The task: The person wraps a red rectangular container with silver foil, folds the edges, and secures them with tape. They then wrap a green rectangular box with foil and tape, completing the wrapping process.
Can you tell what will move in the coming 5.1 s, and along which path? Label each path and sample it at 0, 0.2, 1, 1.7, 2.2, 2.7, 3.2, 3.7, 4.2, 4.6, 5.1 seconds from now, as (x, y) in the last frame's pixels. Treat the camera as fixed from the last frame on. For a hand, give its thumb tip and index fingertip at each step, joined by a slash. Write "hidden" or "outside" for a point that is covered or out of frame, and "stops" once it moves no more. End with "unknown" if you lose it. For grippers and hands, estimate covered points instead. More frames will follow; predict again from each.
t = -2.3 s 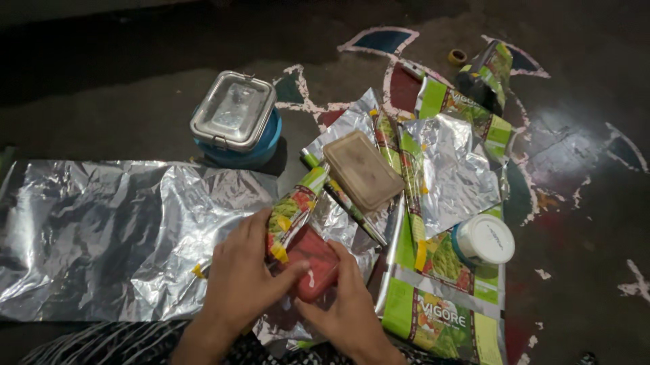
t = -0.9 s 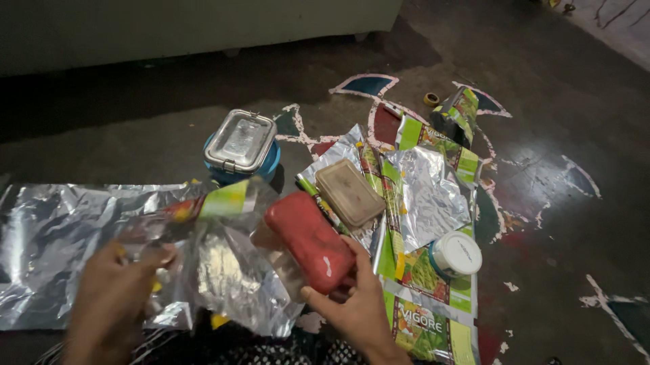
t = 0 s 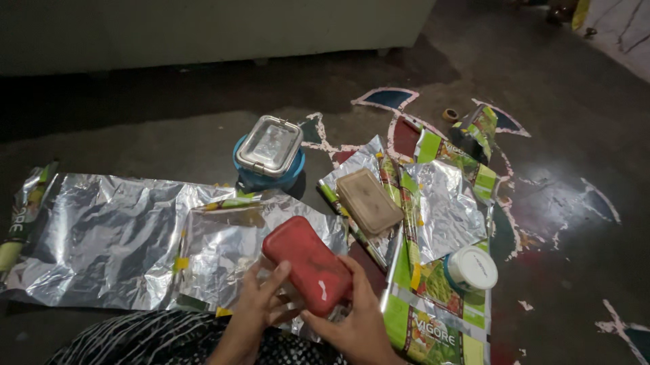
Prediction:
red-lidded rectangular container: (306, 266) (288, 266) (304, 277) (312, 281) (309, 280) (277, 252) (272, 252) (270, 253) (260, 247) hidden hidden
beige rectangular container: (369, 202) (369, 202) (359, 215) (377, 207) (346, 228) (341, 239) (329, 246) (340, 236) (412, 217) (408, 230) (399, 241)
small foil sheet with green backing: (355, 172) (355, 172) (348, 191) (364, 207) (340, 216) (315, 233) (311, 258) (317, 261) (312, 244) (305, 243) (291, 243)
left hand: (284, 264)/(270, 263) (275, 264)/(279, 264) (284, 272)/(283, 276) (299, 274)/(291, 277) (301, 274)/(267, 270) (280, 260)/(256, 245) (287, 270)/(257, 237) (283, 271)/(257, 239) (268, 265)/(253, 242) (260, 261)/(257, 255) (242, 253)/(243, 249)
right hand: (302, 316)/(337, 255) (321, 292)/(337, 255) (364, 257)/(368, 252) (387, 239)/(386, 237) (336, 262)/(335, 255) (302, 281)/(297, 268) (318, 279)/(357, 235) (348, 266)/(368, 233) (410, 248)/(440, 226) (402, 269)/(430, 238) (324, 264)/(352, 237)

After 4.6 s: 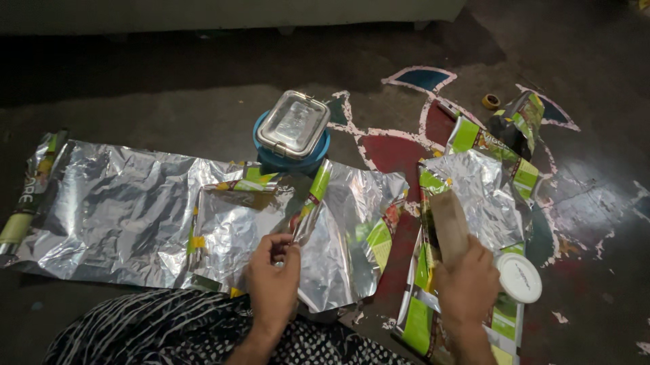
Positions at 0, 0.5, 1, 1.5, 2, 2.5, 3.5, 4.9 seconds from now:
red-lidded rectangular container: hidden hidden hidden hidden (326, 274) (379, 252) (360, 246) (344, 240)
beige rectangular container: (448, 226) (439, 236) stops
small foil sheet with green backing: (345, 233) (330, 231) (311, 257) (319, 243) (257, 199) (303, 245) (320, 248) (333, 248)
left hand: (294, 246)/(291, 240) (276, 237)/(276, 233) (233, 259)/(230, 251) (253, 234)/(244, 219) (181, 217)/(187, 217) (241, 246)/(243, 243) (272, 249)/(271, 249) (276, 231)/(277, 246)
right hand: (438, 266)/(473, 237) (361, 255)/(391, 230) (382, 267)/(400, 244) (406, 252)/(417, 228) (310, 305)/(353, 247) (354, 280)/(396, 243) (340, 286)/(388, 239) (380, 275)/(411, 230)

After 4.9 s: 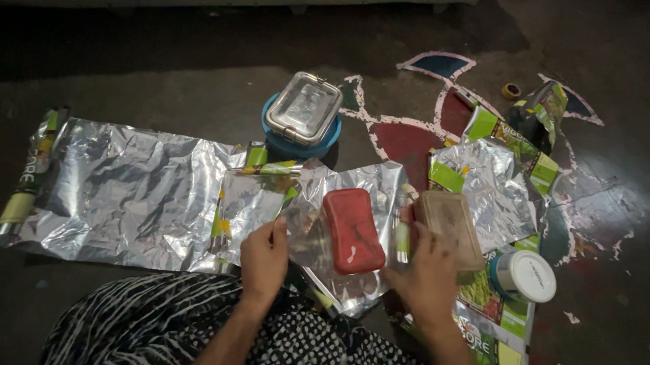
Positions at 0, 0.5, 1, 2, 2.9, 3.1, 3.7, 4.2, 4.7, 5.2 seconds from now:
red-lidded rectangular container: (352, 231) (352, 231) (352, 231) (352, 231) (335, 237) (335, 237) (343, 235) (358, 239) stops
small foil sheet with green backing: (340, 238) (349, 238) (326, 246) (342, 245) (346, 239) (345, 240) (332, 235) (348, 240) (364, 244) (357, 249)
left hand: (283, 219)/(283, 234) (293, 218)/(292, 237) (288, 213)/(292, 221) (313, 237)/(293, 245) (297, 226)/(283, 235) (302, 229)/(290, 237) (282, 217)/(268, 232) (314, 219)/(318, 228) (355, 228)/(345, 238) (334, 217)/(330, 231)
right hand: (388, 268)/(422, 223) (421, 241)/(418, 234) (359, 278)/(357, 269) (366, 260)/(385, 225) (316, 282)/(362, 227) (312, 277)/(360, 224) (335, 271)/(376, 228) (386, 248)/(412, 226) (396, 249)/(408, 226) (395, 244)/(397, 248)

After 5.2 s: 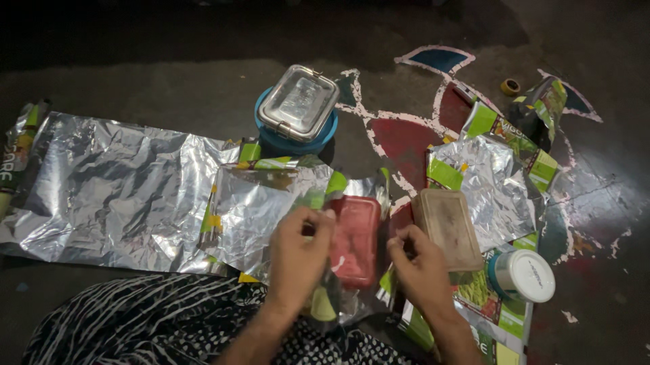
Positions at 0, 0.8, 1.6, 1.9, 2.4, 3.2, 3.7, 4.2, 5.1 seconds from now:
red-lidded rectangular container: (355, 241) (359, 241) (363, 250) (363, 250) (363, 250) (368, 237) (411, 225) (405, 218) (489, 215)
small foil sheet with green backing: (353, 246) (354, 251) (354, 254) (349, 256) (339, 246) (331, 240) (347, 249) (352, 246) (420, 158)
left hand: (330, 214)/(326, 228) (360, 244)/(339, 226) (323, 243)/(301, 197) (290, 222)/(287, 210) (295, 229)/(252, 184) (313, 251)/(302, 224) (294, 251)/(287, 222) (346, 262)/(335, 230) (384, 213)/(381, 195)
right hand: (391, 241)/(393, 245) (393, 265)/(397, 257) (397, 264)/(398, 245) (407, 270)/(407, 250) (414, 248)/(424, 224) (345, 267)/(395, 223) (388, 248)/(441, 215) (386, 250)/(442, 210) (469, 241)/(523, 211)

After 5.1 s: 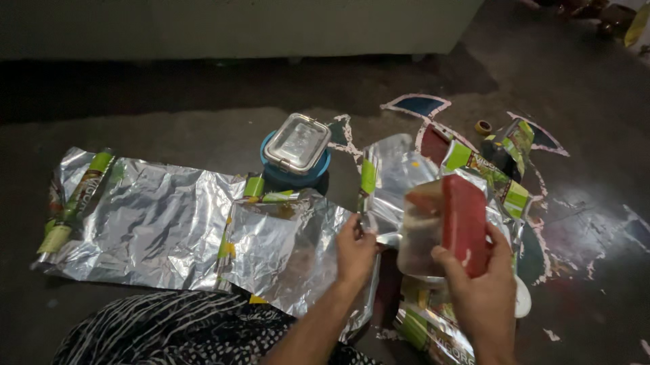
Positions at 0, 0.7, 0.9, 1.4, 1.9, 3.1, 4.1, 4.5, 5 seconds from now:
red-lidded rectangular container: (451, 227) (349, 254) (324, 261) (310, 260) (311, 250) (324, 259) (330, 261) stops
foil sheet with many yellow tape pieces: (292, 255) (292, 255) (291, 241) (297, 258) (296, 264) (305, 250) (299, 244) (299, 252) (305, 252)
left hand: (374, 233)/(371, 217) (247, 243)/(211, 217) (235, 249)/(230, 229) (238, 250)/(253, 233) (273, 257)/(274, 258) (290, 251)/(292, 274) (288, 234)/(280, 200) (290, 242)/(290, 209) (299, 252)/(304, 220)
right hand: (439, 251)/(487, 226) (337, 283)/(373, 243) (321, 297)/(354, 242) (320, 302)/(332, 241) (317, 293)/(338, 235) (321, 291)/(340, 236) (326, 261)/(337, 232) (327, 220)/(331, 206) (340, 223)/(341, 229)

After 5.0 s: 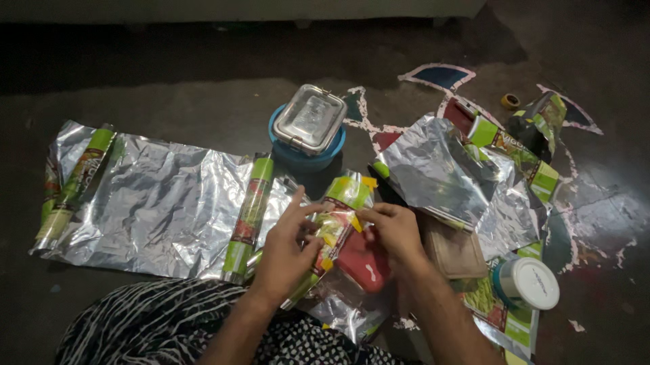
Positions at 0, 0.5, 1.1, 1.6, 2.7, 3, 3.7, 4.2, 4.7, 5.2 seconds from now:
red-lidded rectangular container: (362, 258) (355, 261) (367, 215) (318, 239) (181, 199) (294, 191) (396, 244) (357, 246) (354, 251) (352, 252)
foil sheet with many yellow tape pieces: (330, 248) (325, 247) (322, 254) (304, 280) stops
long foil sheet with curled green ends: (157, 206) (157, 206) (157, 206) (171, 210) (46, 114) (161, 131) (346, 239) (339, 248) (334, 241) (336, 239)
left hand: (319, 245)/(324, 211) (339, 261)/(326, 215) (288, 221)/(266, 202) (130, 212)/(85, 189) outside (80, 168)/(84, 149) (294, 248)/(293, 233) (293, 259)/(278, 232) (281, 234)/(265, 218) (283, 245)/(263, 222)
right hand: (360, 212)/(361, 218) (349, 301)/(370, 223) (369, 255)/(404, 197) (326, 278)/(356, 213) (236, 242)/(287, 154) (318, 243)/(372, 148) (380, 274)/(419, 234) (344, 276)/(383, 232) (370, 281)/(367, 224) (364, 283)/(369, 226)

